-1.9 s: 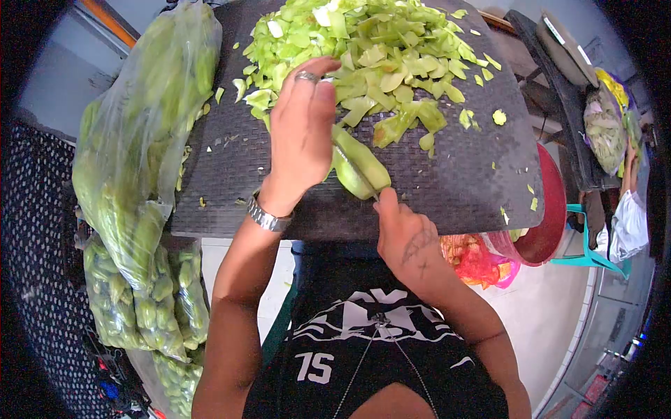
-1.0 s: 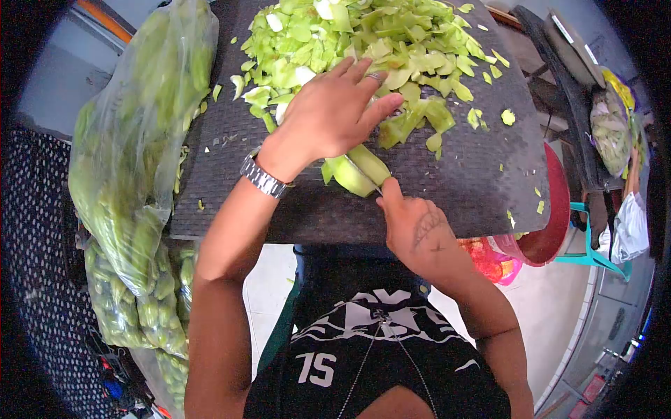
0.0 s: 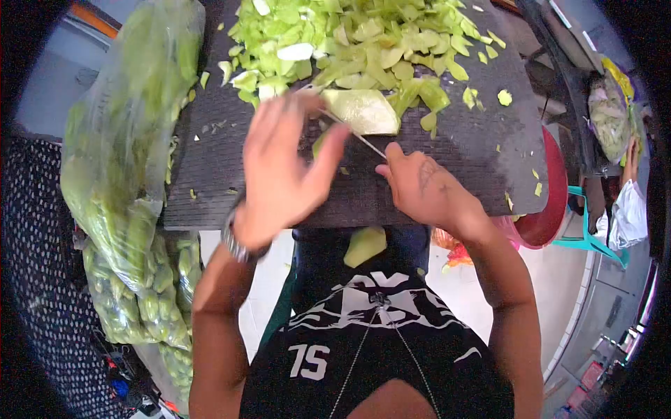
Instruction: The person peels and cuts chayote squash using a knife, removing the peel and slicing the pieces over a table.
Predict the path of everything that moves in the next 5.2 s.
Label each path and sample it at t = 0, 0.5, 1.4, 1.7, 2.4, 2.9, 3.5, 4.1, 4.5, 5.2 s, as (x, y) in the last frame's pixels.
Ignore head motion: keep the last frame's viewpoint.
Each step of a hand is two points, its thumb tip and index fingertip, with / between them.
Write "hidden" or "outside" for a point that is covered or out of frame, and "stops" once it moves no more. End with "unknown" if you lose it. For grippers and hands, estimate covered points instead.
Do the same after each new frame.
kitchen knife with black handle: (365, 141) (365, 136) (366, 138) (363, 136) (393, 48) (386, 14) (329, 66) (403, 29) (377, 37) (347, 59)
peeled chayote half: (365, 246) hidden hidden hidden (218, 231) (332, 75) (362, 65) (330, 77) (318, 63) (269, 44)
left hand: (338, 132)/(325, 114) (317, 268)/(317, 264) unknown
right hand: (384, 179)/(400, 167) (389, 166)/(404, 164) (387, 166)/(403, 163) (384, 167)/(397, 160) (404, 94)/(407, 101) (388, 42)/(414, 39) (353, 83)/(364, 41) (418, 31)/(410, 52) (361, 56)/(355, 82) (352, 79)/(351, 55)

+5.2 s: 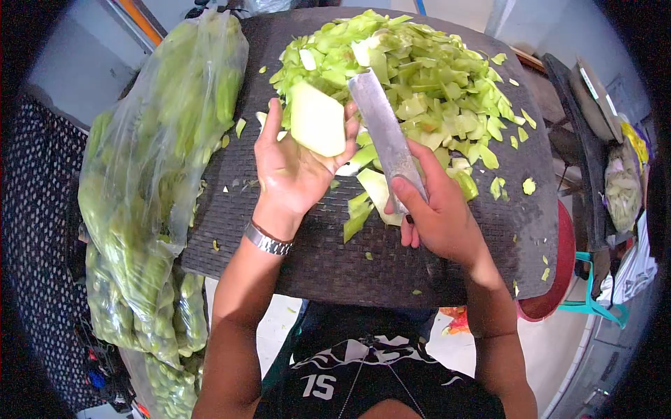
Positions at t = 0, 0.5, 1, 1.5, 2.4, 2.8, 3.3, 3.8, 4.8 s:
kitchen knife with black handle: (394, 155) (361, 184) (356, 186) (354, 185) (406, 166) (402, 174) (405, 174) (381, 161) (369, 166)
peeled chayote half: (317, 119) (286, 126) (286, 129) (301, 137) (353, 98) (348, 103) (349, 107) (319, 99) (323, 102)
left hand: (277, 101)/(328, 92) (244, 98)/(283, 94) (246, 99)/(283, 99) (269, 99)/(310, 105) (331, 69)/(360, 66) (322, 77)/(352, 75) (324, 77)/(353, 78) (284, 78)/(314, 64) (286, 85)/(313, 69)
right hand: (397, 181)/(397, 148) (379, 203)/(369, 162) (378, 205)/(366, 164) (373, 204)/(360, 165) (420, 191)/(415, 150) (410, 192)/(403, 159) (417, 189)/(402, 161) (414, 211)/(404, 171) (403, 206)/(396, 171)

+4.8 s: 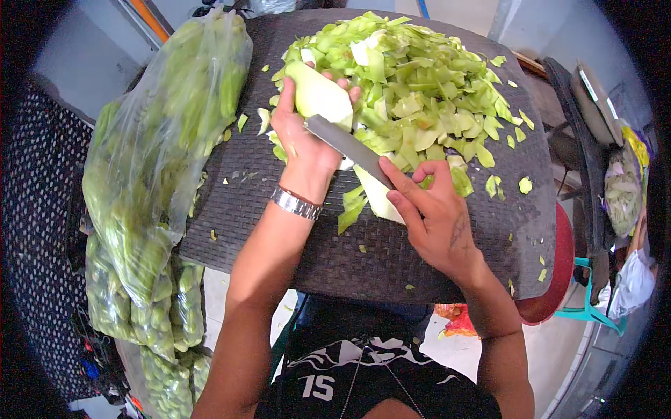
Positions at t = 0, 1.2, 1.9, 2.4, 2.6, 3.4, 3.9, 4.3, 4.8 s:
kitchen knife with black handle: (362, 157) (377, 142) (404, 145) (361, 148) (358, 152) (359, 150) (352, 150) (364, 144) (424, 125)
peeled chayote half: (320, 97) (336, 125) (342, 116) (313, 99) (304, 100) (309, 97) (302, 95) (317, 99) (348, 113)
left hand: (285, 80)/(312, 66) (306, 82)/(334, 81) (312, 76)/(348, 76) (267, 78)/(304, 67) (256, 83)/(295, 71) (256, 82)/(298, 70) (250, 79)/(292, 64) (267, 81)/(311, 70) (311, 72)/(337, 75)
right hand: (395, 197)/(387, 163) (399, 183)/(398, 149) (422, 176)/(418, 160) (406, 196)/(387, 160) (401, 199)/(382, 164) (402, 197)/(382, 161) (396, 205)/(377, 165) (408, 201)/(384, 157) (438, 164)/(436, 134)

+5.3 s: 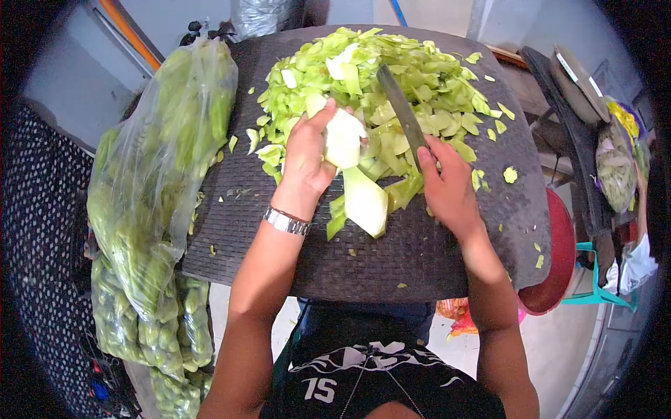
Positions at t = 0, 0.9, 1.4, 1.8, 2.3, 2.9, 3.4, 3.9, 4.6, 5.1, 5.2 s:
kitchen knife with black handle: (411, 128) (431, 124) (429, 121) (425, 122) (455, 118) (372, 190) (370, 213) (393, 209) (379, 208) (380, 220) (380, 224)
peeled chayote half: (342, 136) (576, 212) hidden hidden hidden hidden hidden hidden hidden hidden hidden
peeled chayote half: (365, 201) (365, 201) (370, 205) (400, 195) (369, 159) (301, 125) (313, 125) (335, 140) stops
left hand: (336, 109)/(341, 104) (587, 192)/(585, 192) (369, 211)/(352, 173) (395, 229)/(385, 177) (365, 129)/(377, 125) (268, 106)/(303, 93) (287, 101)/(320, 92) (322, 108)/(360, 116) (299, 111)/(340, 109) (302, 112)/(341, 109) (305, 111)/(345, 111)
right hand: (424, 151)/(423, 138) (437, 137)/(439, 136) (430, 140)/(431, 142) (428, 144)/(430, 144) (453, 130)/(446, 131) (387, 222)/(382, 171) (381, 243)/(383, 195) (407, 239)/(401, 192) (394, 239)/(391, 191) (393, 254)/(392, 204) (393, 256)/(393, 205)

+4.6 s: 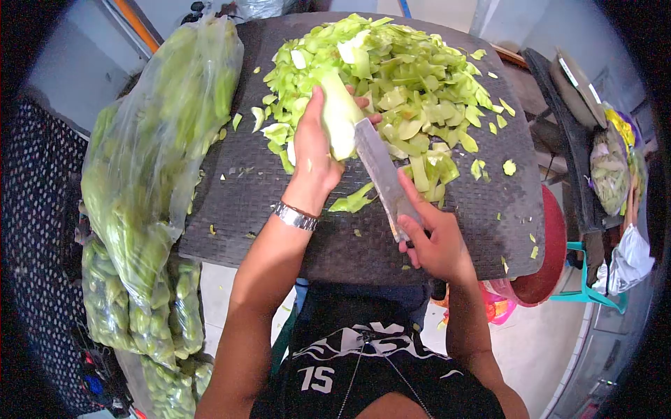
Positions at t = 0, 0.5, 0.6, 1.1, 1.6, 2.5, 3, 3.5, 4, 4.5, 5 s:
kitchen knife with black handle: (389, 189) (390, 201) (390, 205) (398, 208) (391, 191) (378, 189) (376, 166) (411, 162) (397, 89) (417, 105) (415, 99)
peeled chayote half: (340, 115) (344, 116) (345, 117) (352, 118) (333, 121) (334, 118) (327, 134) (353, 135) (371, 142) (367, 143) (578, 228)
left hand: (315, 89)/(354, 91) (319, 90)/(356, 91) (322, 89)/(359, 93) (333, 89)/(365, 99) (300, 91)/(340, 90) (288, 93)/(336, 90) (289, 102)/(320, 98) (335, 99)/(364, 109) (360, 108)/(388, 117) (355, 106)/(379, 119) (582, 193)/(577, 200)
right hand: (403, 220)/(402, 172) (401, 234)/(401, 186) (402, 236)/(404, 186) (408, 235)/(406, 191) (409, 240)/(404, 195) (404, 228)/(402, 195) (391, 208)/(396, 177) (398, 186)/(413, 170) (381, 157)/(409, 129) (416, 127)/(424, 123) (420, 133)/(432, 123)

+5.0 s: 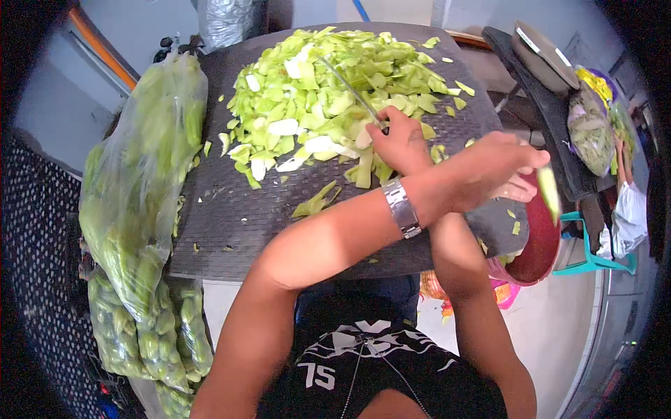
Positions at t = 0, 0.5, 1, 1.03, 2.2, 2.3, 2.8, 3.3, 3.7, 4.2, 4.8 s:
kitchen knife with black handle: (359, 98) (364, 96) (370, 103) (369, 102) (392, 95) (395, 84) (305, 150) (304, 130) (358, 103) (336, 111) (306, 138)
whole green unpeeled chayote: hidden hidden (171, 142) (172, 139) (321, 106) (329, 115) (326, 125) (329, 147) (317, 141) (297, 124) (321, 157)
left hand: (539, 150)/(540, 161) (231, 152)/(229, 153) (173, 162)/(161, 152) (173, 156)/(161, 147) (306, 99)/(305, 92) (321, 130)/(313, 112) (341, 171)/(318, 110) (329, 175)/(319, 124) (332, 158)/(311, 112) (252, 106)/(294, 99) (332, 160)/(328, 127)
right hand: (367, 130)/(381, 118) (369, 123)/(382, 115) (368, 124)/(382, 118) (368, 124)/(382, 118) (361, 104)/(362, 121) (363, 104)/(372, 124) (316, 175)/(331, 97) (326, 156)/(345, 122) (371, 103)/(361, 132) (351, 113)/(334, 151) (322, 158)/(349, 113)

